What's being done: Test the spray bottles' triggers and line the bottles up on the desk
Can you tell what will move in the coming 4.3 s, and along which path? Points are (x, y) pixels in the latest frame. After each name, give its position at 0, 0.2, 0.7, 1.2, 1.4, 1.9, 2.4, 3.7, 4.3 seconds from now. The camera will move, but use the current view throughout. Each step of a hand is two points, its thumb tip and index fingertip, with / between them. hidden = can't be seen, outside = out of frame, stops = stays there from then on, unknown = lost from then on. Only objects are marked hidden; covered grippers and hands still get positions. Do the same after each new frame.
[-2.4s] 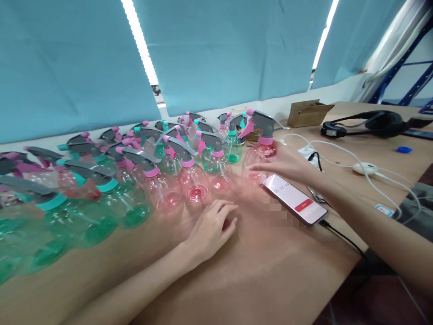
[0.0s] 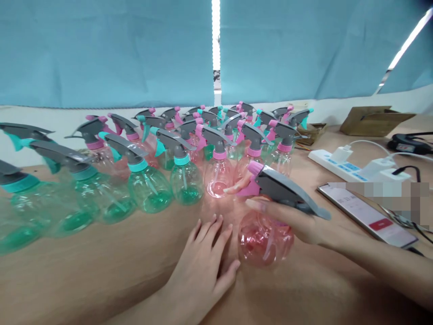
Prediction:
pink spray bottle: (268, 221) (269, 221) (268, 222) (261, 217) (260, 217) (261, 217) stops
right hand: (249, 203)/(262, 211) (246, 207)/(252, 208) (255, 209)/(252, 214) (250, 205)/(247, 210) (247, 206)/(246, 211) (243, 207)/(238, 205) (246, 201)/(260, 205) (238, 209)/(247, 218) (239, 213)/(237, 219)

